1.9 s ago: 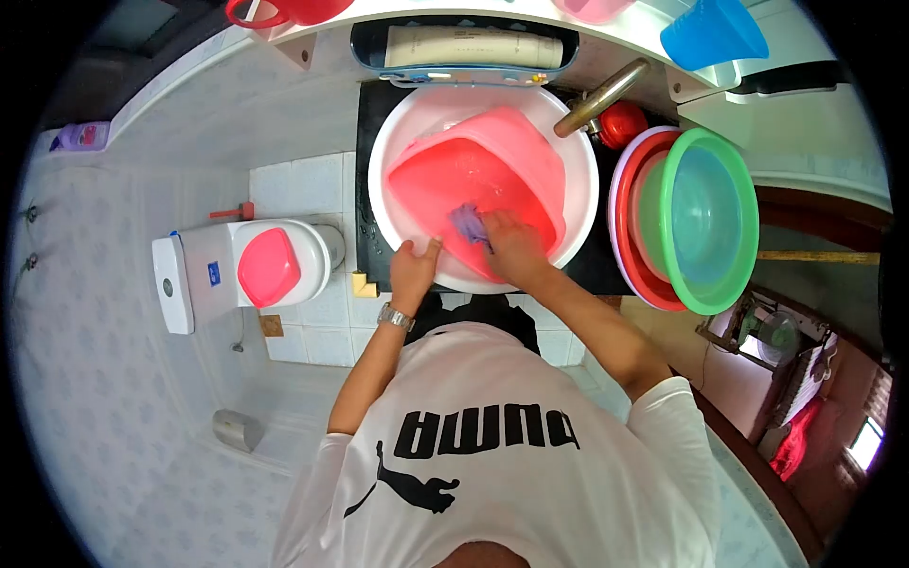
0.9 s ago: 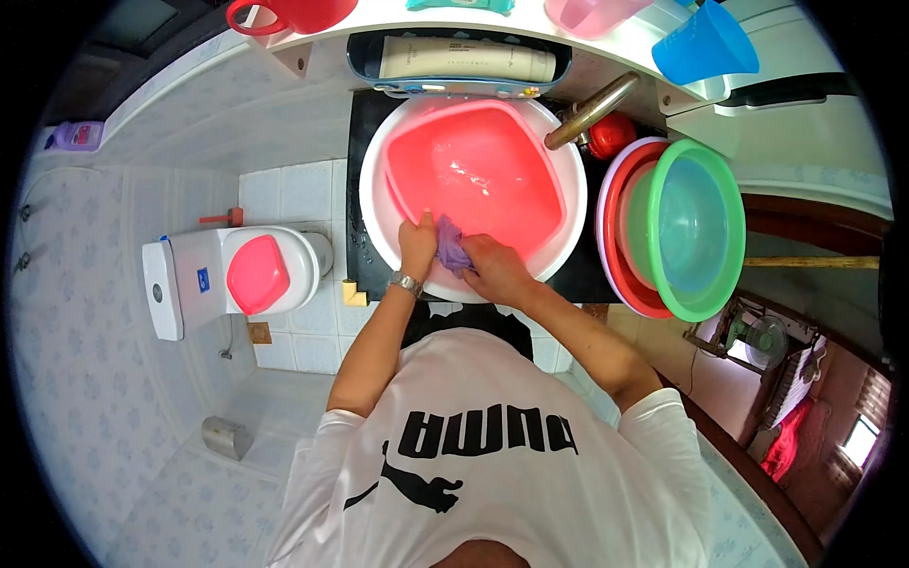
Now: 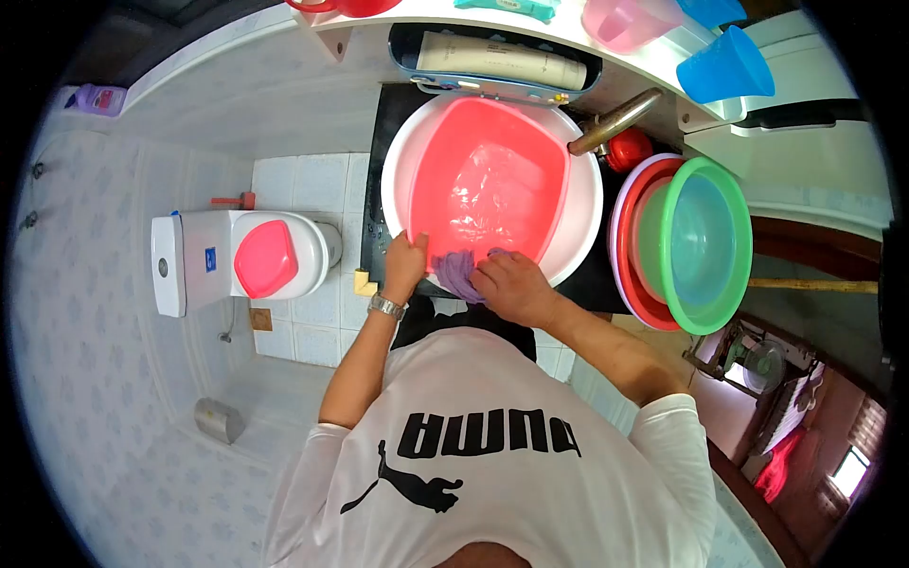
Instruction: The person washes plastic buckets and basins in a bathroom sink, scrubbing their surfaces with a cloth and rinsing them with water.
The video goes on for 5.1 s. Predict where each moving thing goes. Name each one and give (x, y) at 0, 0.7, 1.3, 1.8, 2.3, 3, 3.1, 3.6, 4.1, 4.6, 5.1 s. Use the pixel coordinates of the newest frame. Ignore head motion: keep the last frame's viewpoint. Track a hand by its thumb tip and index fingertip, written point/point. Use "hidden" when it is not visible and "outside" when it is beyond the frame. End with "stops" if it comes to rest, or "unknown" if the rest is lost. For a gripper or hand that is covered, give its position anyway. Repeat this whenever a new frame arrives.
pink plastic bucket: (489, 187) (499, 191) (511, 212) (495, 218) (510, 212) (513, 197) (508, 195) (507, 197) (501, 193) (499, 198) (506, 194)
purple cleaning cloth: (457, 274) (558, 213) (478, 158) (488, 146) (499, 194) (470, 241) (455, 205) (520, 241) (479, 137) (468, 137) (475, 173)
left hand: (427, 233)/(411, 232) (429, 236)/(425, 248) (455, 268)/(456, 273) (447, 266)/(449, 273) (448, 268)/(447, 270) (450, 255)/(451, 261) (451, 257)/(449, 263) (442, 250)/(440, 255) (435, 250)/(432, 258) (440, 256)/(438, 264) (452, 253)/(451, 257)
right hand: (488, 296)/(480, 279) (581, 231)/(561, 215) (504, 176)/(487, 151) (526, 161)/(507, 138) (515, 214)/(502, 194) (474, 243)/(476, 236) (457, 207)/(462, 201) (520, 232)/(524, 225) (476, 140)/(471, 139) (479, 135)/(483, 132) (467, 203)/(472, 189)

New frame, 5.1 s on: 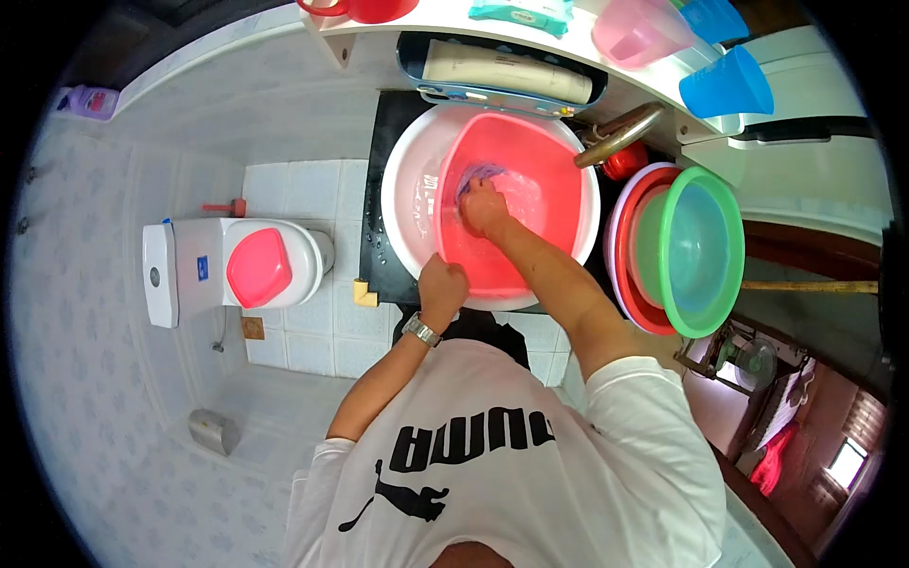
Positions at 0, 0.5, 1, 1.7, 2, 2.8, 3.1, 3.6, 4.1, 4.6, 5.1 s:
pink plastic bucket: (508, 204) (510, 207) (508, 209) (486, 211) (488, 209) (491, 196) (499, 195) (490, 197) (479, 213) (465, 213) (449, 215)
purple cleaning cloth: (474, 182) (496, 218) (473, 237) (530, 180) (548, 221) (559, 231) (528, 243) hidden hidden hidden hidden
left hand: (455, 264)/(453, 267) (447, 261)/(444, 265) (445, 260)/(440, 266) (439, 259)/(430, 259) (431, 263)/(423, 259) (436, 267)/(434, 259) (443, 265)/(443, 250) (455, 285)/(439, 280) (459, 310)/(438, 307) (442, 312)/(425, 308) (424, 305)/(396, 296)
right hand: (466, 213)/(471, 199) (515, 239)/(512, 227) (491, 260)/(492, 249) (547, 176)/(534, 156) (559, 230)/(551, 204) (563, 239)/(558, 218) (541, 238)/(536, 210) (514, 233)/(510, 205) (511, 268)/(510, 226) (495, 280)/(494, 232) (463, 285)/(463, 241)

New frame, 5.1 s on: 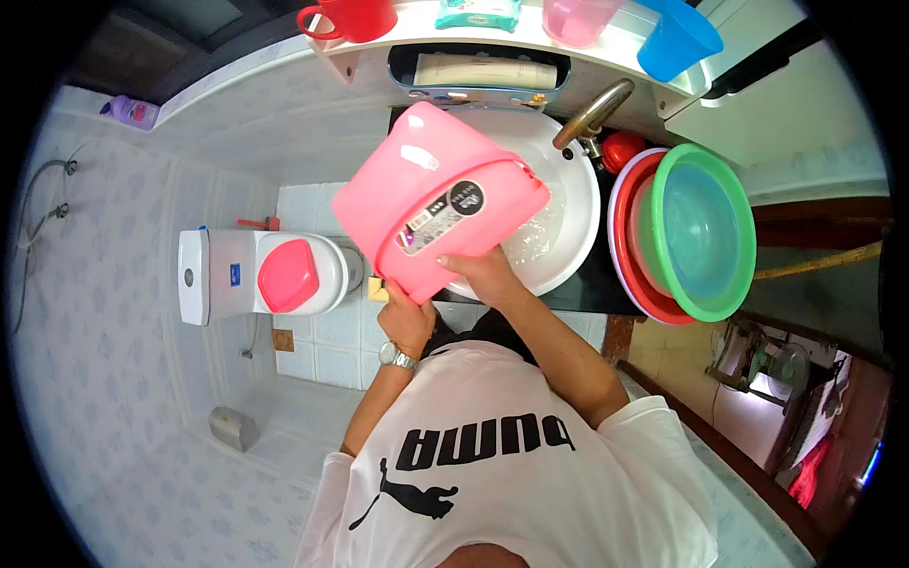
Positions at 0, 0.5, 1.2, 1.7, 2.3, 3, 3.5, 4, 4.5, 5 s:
pink plastic bucket: (439, 199) (402, 194) (331, 216) (334, 188) (381, 139) (351, 141) (234, 268) (286, 371) (310, 375) (292, 372)
purple cleaning cloth: hidden (441, 232) (536, 232) (527, 233) (516, 244) (515, 234) (524, 234) (525, 235) (532, 238) (525, 233)
left hand: (425, 289)/(397, 279) (377, 284)/(364, 273) (323, 302)/(313, 294) (327, 296)/(312, 285) (356, 260)/(308, 260) (304, 260)/(296, 248) (271, 340)/(273, 332) (312, 399)/(314, 397) (331, 402)/(333, 400) (316, 405)/(318, 402)
right hand: (446, 253)/(447, 216) (443, 255)/(442, 214) (536, 244)/(536, 228) (532, 254)/(524, 242) (531, 256)/(525, 245) (529, 264)/(523, 251) (531, 257)/(527, 247) (522, 260)/(519, 251) (510, 266)/(509, 256) (504, 271)/(503, 260)

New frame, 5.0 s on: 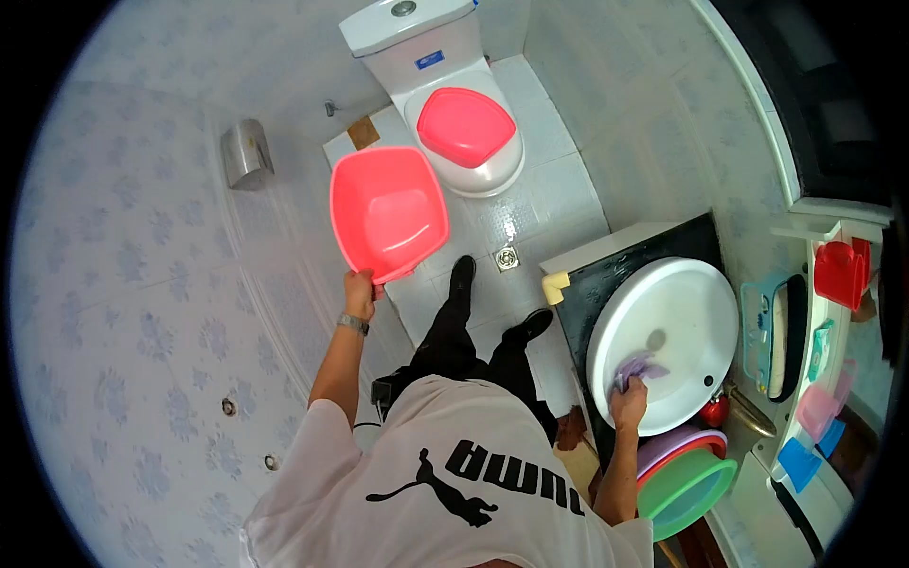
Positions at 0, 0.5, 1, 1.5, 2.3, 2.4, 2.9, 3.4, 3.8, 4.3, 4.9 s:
pink plastic bucket: (388, 213) (359, 170) (360, 134) (363, 137) (457, 98) stops
pink plastic bucket lid: (466, 126) (466, 126) (466, 126) (465, 118) (592, 106) (591, 106) (591, 134) (679, 271) (703, 346) (681, 283) (693, 308)
purple cleaning cloth: (636, 371) (640, 357) (653, 354) (653, 354) (653, 354) (653, 354) (653, 354) (653, 354) (653, 354) (655, 350) (641, 360)
left hand: (371, 269)/(376, 268) (351, 240)/(358, 240) (341, 193)/(344, 195) (335, 191)/(341, 193) (424, 132)/(428, 135) (427, 131)/(430, 135) (437, 130)/(412, 129) (617, 357)/(620, 328) (675, 366)/(670, 347) (689, 286)/(678, 283) (701, 299)/(693, 295)
right hand: (618, 389)/(625, 383) (651, 373)/(670, 358) (491, 179)/(496, 181) (473, 158)/(479, 159) (614, 175)/(616, 172) (612, 181)/(614, 175) (614, 230)/(616, 220) (660, 348)/(657, 331) (692, 402)/(693, 382) (630, 357)/(659, 351) (642, 372)/(647, 361)

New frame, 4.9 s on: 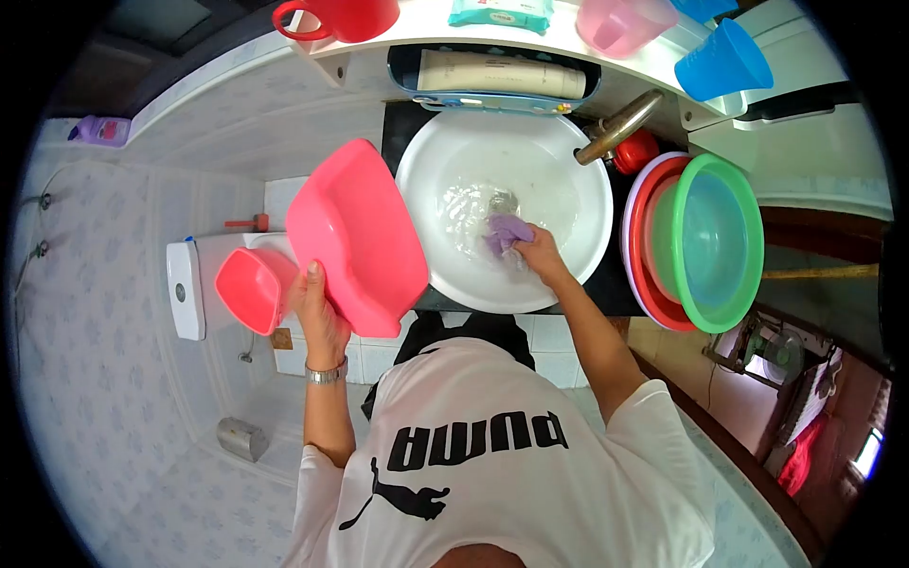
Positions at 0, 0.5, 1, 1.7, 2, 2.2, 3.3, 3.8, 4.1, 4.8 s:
pink plastic bucket lid: (357, 239) (371, 234) (363, 248) (401, 250) (445, 241) (469, 237) (466, 248) (468, 212) (479, 223) (464, 219)
purple cleaning cloth: (506, 234) (533, 247) (507, 238) (509, 228) (494, 217) (465, 213) (469, 183) (487, 159) (465, 161) (501, 184)
left hand: (310, 261)/(326, 251) (318, 254)/(338, 243) (310, 275)/(325, 259) (327, 259)/(347, 243) (386, 226)/(411, 221) (408, 214)/(435, 216) (436, 234)/(435, 221) (477, 217)/(444, 198) (493, 234)/(462, 204) (448, 275)/(419, 245)
right hand: (511, 243)/(507, 230) (538, 261)/(540, 243) (508, 251)/(509, 238) (518, 234)/(519, 216) (498, 237)/(492, 205) (465, 231)/(469, 190) (471, 179)/(480, 173) (475, 162)/(494, 146) (464, 167)/(472, 145) (515, 148)/(496, 151)

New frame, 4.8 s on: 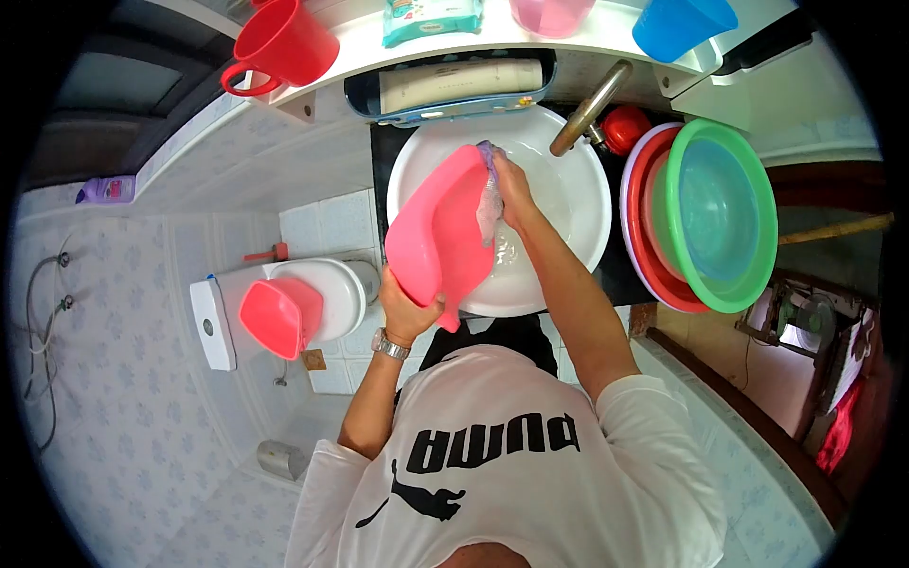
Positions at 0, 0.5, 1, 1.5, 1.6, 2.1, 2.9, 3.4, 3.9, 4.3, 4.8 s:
pink plastic bucket lid: (443, 231) (436, 238) (423, 241) (411, 251) (413, 251) (419, 251) (437, 244) (417, 243) (418, 252) stops
purple cleaning cloth: (489, 187) (454, 157) (467, 168) (428, 225) (427, 225) (400, 220) (455, 167) (440, 198) (406, 218) (405, 203) (418, 189)
left hand: (441, 287)/(408, 262) (423, 212)/(418, 200) (387, 241)/(388, 233) (365, 255)/(373, 249) (356, 259)/(376, 253) (373, 253)/(386, 253) (430, 265)/(427, 273) (400, 264)/(402, 263) (392, 267)/(388, 254) (390, 272)/(384, 260) (396, 269)/(398, 266)
right hand: (493, 150)/(477, 155) (444, 133)/(449, 141) (464, 159)/(480, 156) (429, 239)/(440, 204) (427, 244)/(437, 205) (414, 239)/(410, 209) (454, 163)/(465, 163) (449, 190)/(440, 185) (416, 241)/(421, 221) (389, 217)/(400, 192) (403, 196)/(407, 188)

